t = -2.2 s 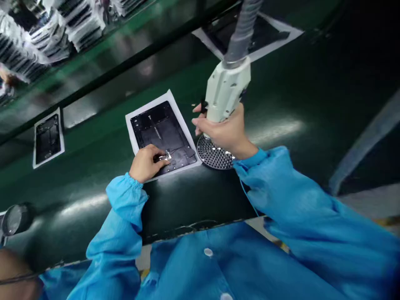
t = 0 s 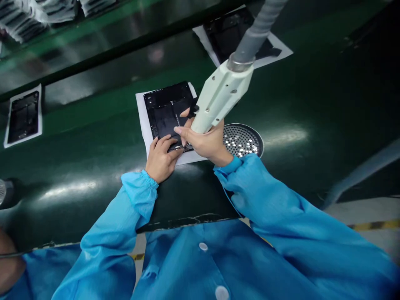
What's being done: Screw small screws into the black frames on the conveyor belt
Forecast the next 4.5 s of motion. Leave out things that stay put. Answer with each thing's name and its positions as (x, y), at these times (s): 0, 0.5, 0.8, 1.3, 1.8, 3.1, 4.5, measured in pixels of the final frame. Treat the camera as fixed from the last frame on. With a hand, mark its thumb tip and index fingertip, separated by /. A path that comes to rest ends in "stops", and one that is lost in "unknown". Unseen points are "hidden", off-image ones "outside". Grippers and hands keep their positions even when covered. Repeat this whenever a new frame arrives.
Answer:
white electric screwdriver: (220, 96) (217, 116) (305, 69) (308, 63) (291, 73) (211, 100) (397, 45)
left hand: (179, 155)/(183, 151) (181, 155)/(185, 151) (180, 154)/(184, 152) (178, 154)/(181, 151) (177, 154)/(181, 151) (185, 156)/(180, 142) (184, 145)/(180, 134)
right hand: (173, 128)/(183, 121) (169, 139)/(178, 129) (208, 113)/(225, 100) (219, 103)/(233, 98) (210, 112)/(224, 103) (163, 134)/(174, 126) (240, 101)/(258, 101)

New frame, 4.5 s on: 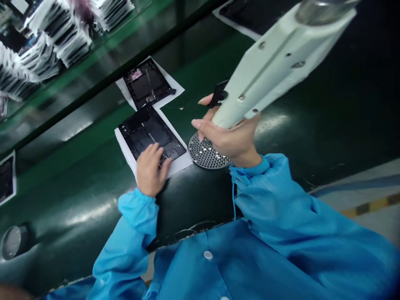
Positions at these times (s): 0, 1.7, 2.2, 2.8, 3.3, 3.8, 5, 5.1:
white electric screwdriver: (275, 67) hidden (198, 106) (209, 101) (235, 70) (228, 85) (224, 89) (225, 88)
black tablet frame on white sheet: (151, 138) (87, 126) (76, 131) stops
black tablet frame on white sheet: (148, 83) (148, 83) (134, 78) (151, 102) (154, 139) (154, 143) stops
small circuit board with ribbon cable: hidden hidden hidden hidden (164, 162) (162, 163) (147, 151) (156, 160)
left hand: (166, 160)/(161, 151) (120, 144)/(116, 142) (135, 116)/(138, 114) (143, 136)/(146, 134) (164, 171)/(166, 170) (166, 168)/(164, 162) (153, 150)/(149, 150) (160, 157)/(157, 159)

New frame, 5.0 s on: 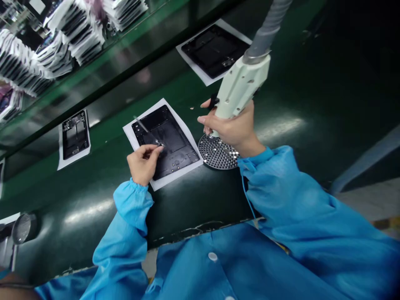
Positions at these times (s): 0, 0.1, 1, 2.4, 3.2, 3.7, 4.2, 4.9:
white electric screwdriver: (241, 87) (241, 86) (275, 74) (189, 134) (261, 79) (252, 93) (243, 97) (210, 105)
black tablet frame on white sheet: (164, 142) (164, 142) (165, 141) (154, 136) (159, 138) (160, 137) (161, 136) (152, 137)
small circuit board with ribbon cable: (159, 146) (167, 155) (176, 166) hidden (175, 160) stops
left hand: (161, 147)/(158, 147) (168, 155)/(165, 156) (175, 166)/(174, 168) (177, 167)/(177, 166) (175, 167)/(174, 162) stops
right hand: (193, 116)/(204, 110) (194, 117)/(203, 111) (205, 118)/(212, 106) (160, 155)/(162, 146) (199, 117)/(212, 112) (195, 127)/(205, 118) (193, 128)/(202, 120) (165, 141)/(171, 133)

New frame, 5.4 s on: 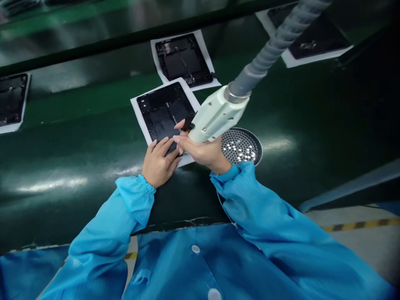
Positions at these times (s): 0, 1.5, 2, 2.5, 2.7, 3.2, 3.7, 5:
white electric screwdriver: (217, 115) hidden (347, 85) (324, 79) (312, 81) (310, 76) (345, 76) (299, 89)
black tablet frame on white sheet: (166, 115) (185, 122) (116, 88) (101, 56) (31, 80) stops
black tablet frame on white sheet: (183, 60) (183, 60) (183, 60) (183, 60) (159, 56) (171, 62) (188, 113) (182, 117)
small circuit board with ribbon cable: (236, 64) (236, 64) (236, 64) (236, 64) (236, 64) (236, 64) (236, 64) (200, 134)
left hand: (179, 158)/(180, 151) (156, 152)/(150, 160) (72, 108)/(65, 111) (110, 102)/(106, 100) (145, 97)/(146, 94) (154, 99)/(154, 98) (181, 162)/(181, 145) (178, 138)/(174, 139)

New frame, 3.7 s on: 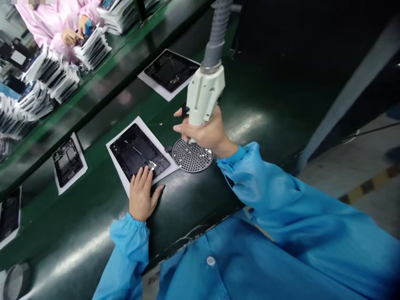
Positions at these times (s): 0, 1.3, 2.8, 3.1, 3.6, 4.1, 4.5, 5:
white electric screwdriver: (204, 96) (189, 110) (147, 154) (149, 157) (150, 153) (202, 108) (197, 110) (196, 112)
black tablet frame on white sheet: (139, 154) (137, 158) (126, 163) (128, 162) (127, 161) (136, 163) (137, 160) (138, 160)
small circuit board with ribbon cable: (151, 166) (148, 168) (152, 178) (152, 178) (153, 178) stops
left hand: (161, 186)/(155, 173) (150, 169)/(148, 170) (156, 185)/(160, 181) (157, 185)/(160, 181) (156, 187)/(158, 182) (153, 190)/(155, 187) (154, 189)/(154, 182) (154, 189)/(154, 183)
right hand: (173, 126)/(177, 119) (167, 135)/(169, 128) (132, 177)/(135, 171) (133, 181)/(136, 172) (132, 177)/(137, 168) (168, 138)/(174, 130) (169, 137)/(172, 130) (166, 138)/(171, 131)

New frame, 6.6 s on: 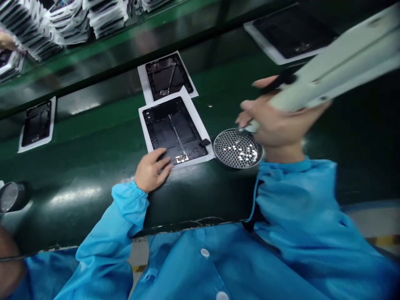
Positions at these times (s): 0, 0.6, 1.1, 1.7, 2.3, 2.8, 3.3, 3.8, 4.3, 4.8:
white electric screwdriver: (341, 68) (343, 81) (319, 83) (305, 79) (351, 78) (291, 94) (290, 94) (330, 82) (319, 85) (267, 103)
black tablet frame on white sheet: (174, 132) (159, 130) (108, 92) stops
black tablet frame on white sheet: (169, 77) (169, 77) (169, 77) (167, 66) (198, 123) (189, 129) (193, 127) (182, 131) (178, 132) (172, 131)
small circuit board with ribbon cable: hidden hidden (155, 90) (155, 90) (155, 90) (166, 155) (166, 154) (167, 156) (181, 161) (184, 161)
left hand: (169, 162)/(166, 156) (132, 144)/(125, 152) unknown
right hand: (240, 102)/(264, 92) (271, 106)/(306, 100) (261, 103)/(274, 95) (262, 99)/(272, 88) (251, 106)/(264, 98) (228, 116)/(239, 108) (227, 117)/(238, 109) (234, 115)/(249, 107) (227, 119)/(239, 111) (195, 134)/(203, 120)

